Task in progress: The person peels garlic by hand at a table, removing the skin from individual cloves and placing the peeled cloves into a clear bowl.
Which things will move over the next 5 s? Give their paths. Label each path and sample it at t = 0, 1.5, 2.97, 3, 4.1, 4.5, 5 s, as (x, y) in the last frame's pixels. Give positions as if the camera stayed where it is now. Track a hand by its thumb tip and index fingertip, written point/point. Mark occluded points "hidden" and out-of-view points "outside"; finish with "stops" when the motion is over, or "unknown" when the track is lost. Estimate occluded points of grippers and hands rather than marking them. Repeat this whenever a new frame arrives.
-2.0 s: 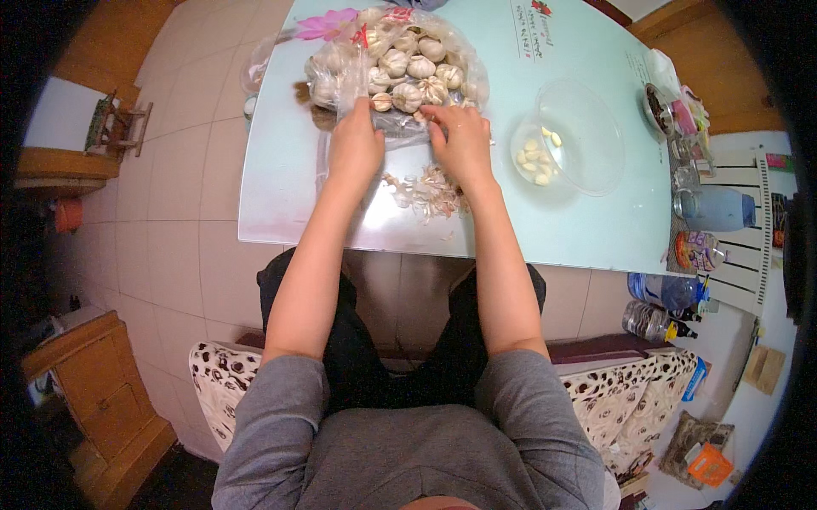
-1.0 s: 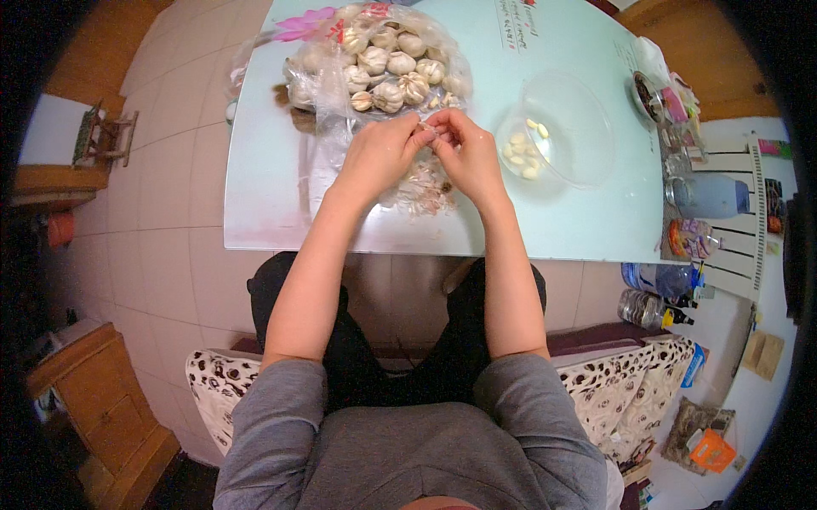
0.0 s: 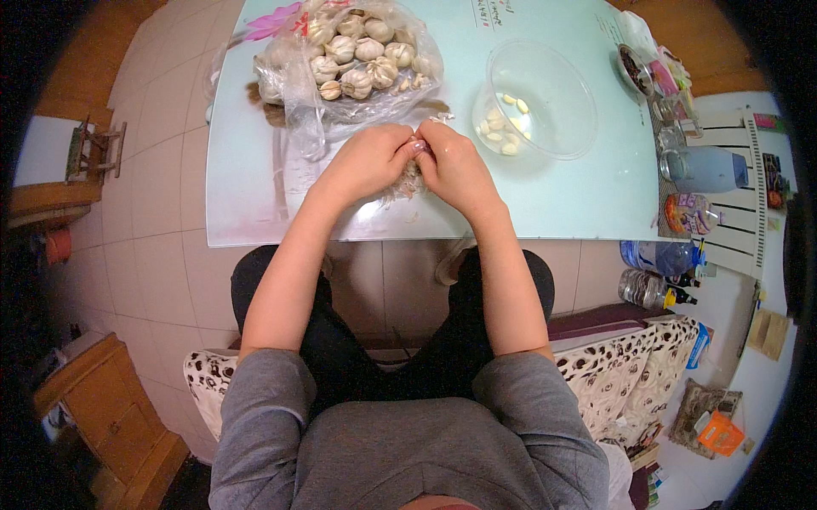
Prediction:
garlic clove: (419, 142) (429, 130) (460, 130) (460, 130) (451, 131) (417, 138) (420, 140)
left hand: (418, 148)/(405, 150) (398, 129)/(405, 134) (418, 148)/(423, 136) (417, 147)/(422, 130) (412, 147)/(415, 136) (409, 135)/(416, 132) (413, 142)/(418, 135)
right hand: (420, 153)/(423, 143) (428, 135)/(429, 122) (431, 140)/(435, 127) (430, 138)/(434, 124) (448, 135)/(446, 99) (421, 147)/(432, 95) (426, 141)/(438, 133)

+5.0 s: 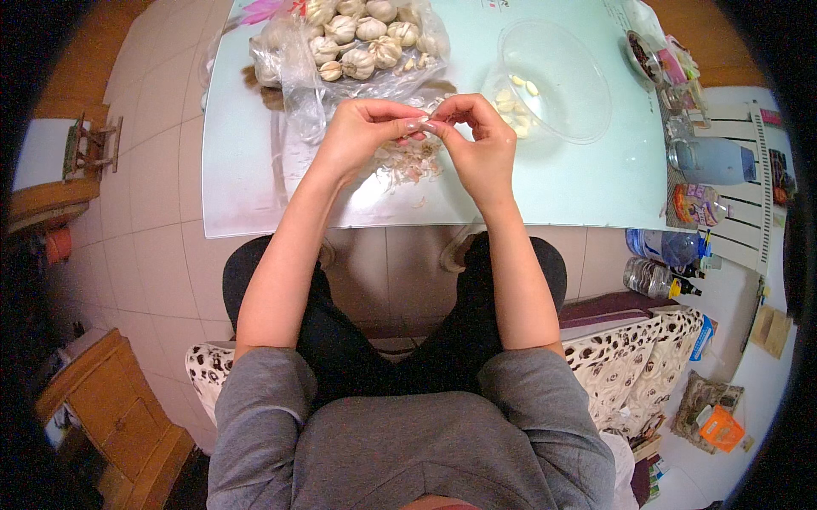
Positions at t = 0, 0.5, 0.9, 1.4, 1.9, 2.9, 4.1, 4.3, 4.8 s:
right hand: (430, 124)/(443, 115) (430, 133)/(434, 119) (428, 129)/(432, 119) (433, 122)/(438, 115) (425, 125)/(437, 117) (428, 133)/(434, 124) (431, 123)/(428, 118) (435, 119)/(435, 114) (428, 130)/(430, 129)

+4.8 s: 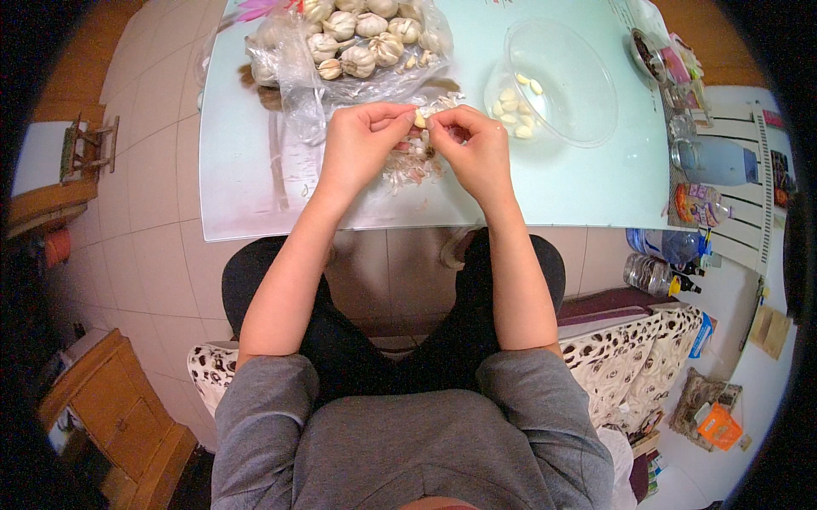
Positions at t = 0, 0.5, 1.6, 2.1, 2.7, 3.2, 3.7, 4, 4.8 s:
garlic clove: (420, 120) (429, 120) (417, 110) (420, 121) (417, 117) (409, 110) (420, 114) (425, 121) (401, 99)
left hand: (412, 117)/(416, 112) (418, 127)/(426, 110) (414, 117)/(418, 103) (418, 131)/(424, 114) (417, 126)/(416, 111) (409, 120)/(407, 105) (407, 119)/(420, 106) (413, 125)/(428, 114) (396, 107)/(406, 100)
right hand: (430, 127)/(432, 125) (437, 119)/(430, 126) (433, 120)/(437, 118) (462, 107)/(465, 106) (429, 123)/(431, 113) (431, 126)/(436, 122) (436, 122)/(439, 112) (433, 126)/(437, 116) (430, 135)/(434, 128)

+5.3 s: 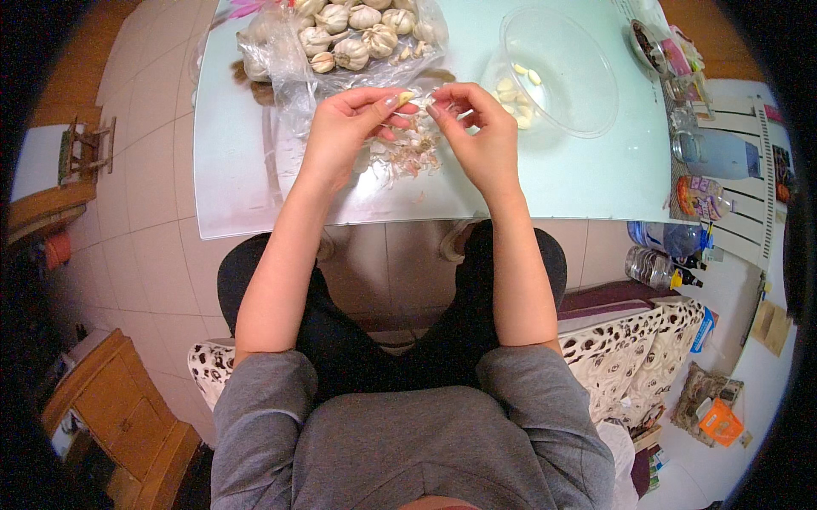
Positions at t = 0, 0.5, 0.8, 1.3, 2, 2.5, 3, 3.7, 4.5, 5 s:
garlic clove: (405, 98) (429, 106) (430, 104) (591, 79) hidden hidden hidden hidden hidden hidden
garlic clove: hidden (389, 103) (389, 103) (389, 103) (389, 103) (389, 103) (389, 102) (401, 102) (388, 90) (424, 111)
left hand: (393, 98)/(404, 95) (384, 96)/(389, 88) (378, 115)/(382, 94) (339, 94)/(347, 82) (355, 91)/(352, 83) (362, 115)/(366, 100) (380, 118)/(382, 105) (396, 114)/(389, 110) (383, 98)/(384, 92) (412, 113)/(418, 104)
right hand: (434, 114)/(436, 96) (436, 116)/(435, 100) (439, 116)/(442, 103) (592, 94)/(596, 76) (429, 99)/(423, 76) (414, 78)/(399, 61) (420, 99)/(416, 96) (427, 128)/(425, 120) (443, 113)/(437, 99) (433, 113)/(448, 99)

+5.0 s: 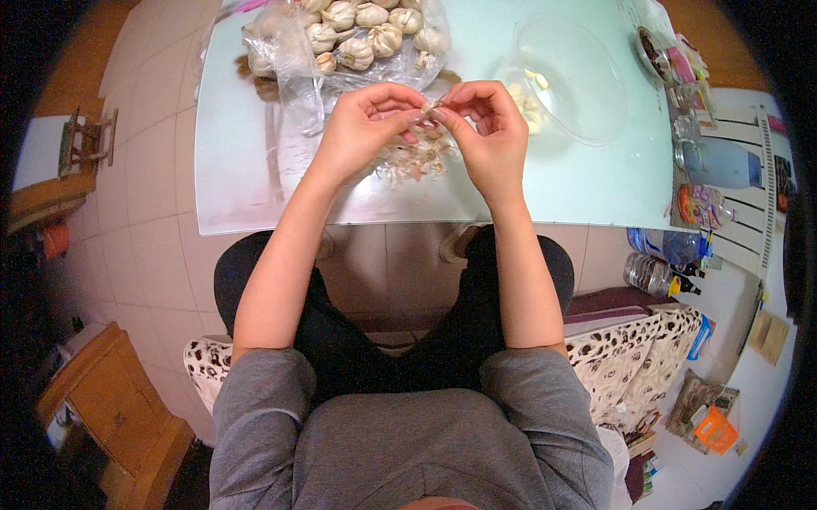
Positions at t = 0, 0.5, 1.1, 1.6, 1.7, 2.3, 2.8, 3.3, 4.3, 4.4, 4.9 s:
garlic clove: (429, 111) (428, 114) (427, 121) (427, 121) (426, 114) (405, 91) (428, 113) (428, 109) (424, 112) (421, 115) (414, 113)
left hand: (416, 113)/(423, 104) (419, 115)/(425, 110) (420, 123)/(426, 118) (422, 124)/(425, 120) (418, 118)/(422, 114) (390, 90)/(405, 85) (419, 114)/(424, 103) (418, 110)/(426, 99) (412, 109)/(413, 95) (414, 116)/(416, 104) (412, 113)/(416, 94)
right hand: (438, 113)/(453, 100) (439, 115)/(449, 110) (442, 119)/(448, 111) (433, 125)/(440, 114) (434, 122)/(440, 110) (446, 115)/(443, 105) (440, 113)/(436, 111) (441, 108)/(435, 104) (447, 104)/(451, 101) (456, 102)/(458, 94) (427, 123)/(430, 116)

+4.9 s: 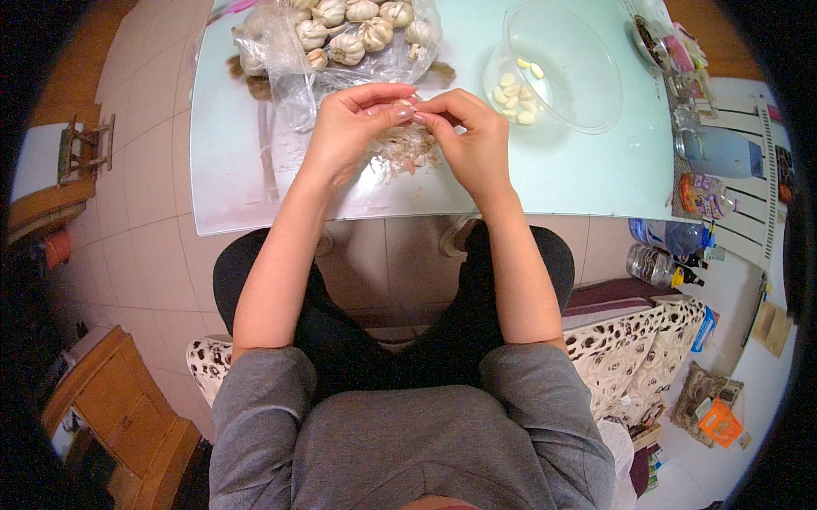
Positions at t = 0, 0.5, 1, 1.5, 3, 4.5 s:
left hand: (406, 109)/(409, 89) (405, 126)/(402, 82) (403, 120)/(404, 91) (405, 116)/(403, 98) (410, 119)/(407, 109) (402, 105)/(407, 102)
right hand: (421, 118)/(423, 111) (446, 105)/(446, 100) (426, 116)/(426, 104) (426, 115)/(430, 111) (427, 116)/(427, 109) (426, 121)/(425, 103)

